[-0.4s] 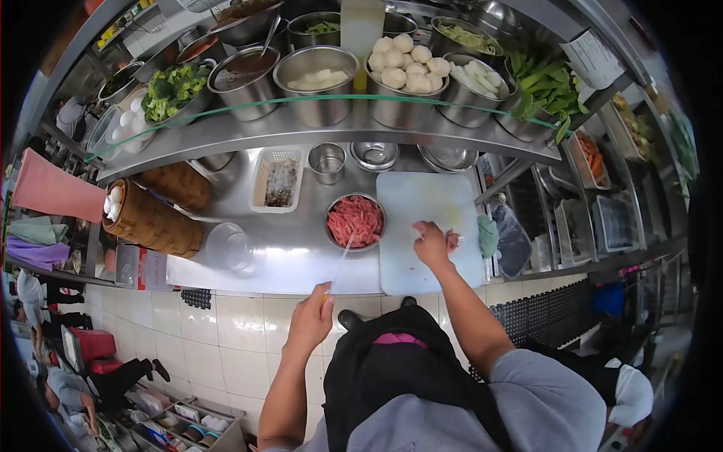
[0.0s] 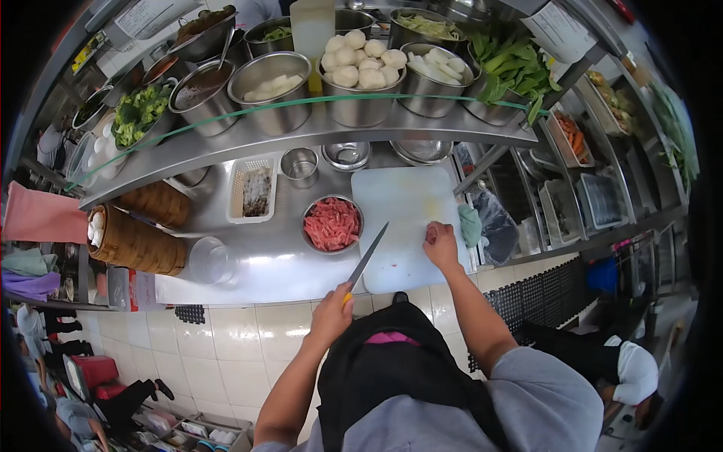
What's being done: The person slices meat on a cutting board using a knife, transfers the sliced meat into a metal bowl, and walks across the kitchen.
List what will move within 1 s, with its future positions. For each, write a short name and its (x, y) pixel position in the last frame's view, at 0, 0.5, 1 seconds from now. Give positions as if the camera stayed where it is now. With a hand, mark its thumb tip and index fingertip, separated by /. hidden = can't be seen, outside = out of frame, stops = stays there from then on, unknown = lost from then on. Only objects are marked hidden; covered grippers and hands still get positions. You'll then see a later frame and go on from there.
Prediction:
knife with yellow handle: (363, 264) (381, 239) (381, 239)
raw meat scraps: (433, 233) (418, 216) (261, 299)
left hand: (351, 298)/(348, 282) (350, 291)/(350, 270) (320, 412)/(318, 410)
right hand: (429, 237)/(429, 225) (411, 219)/(408, 209) (255, 301)/(249, 299)

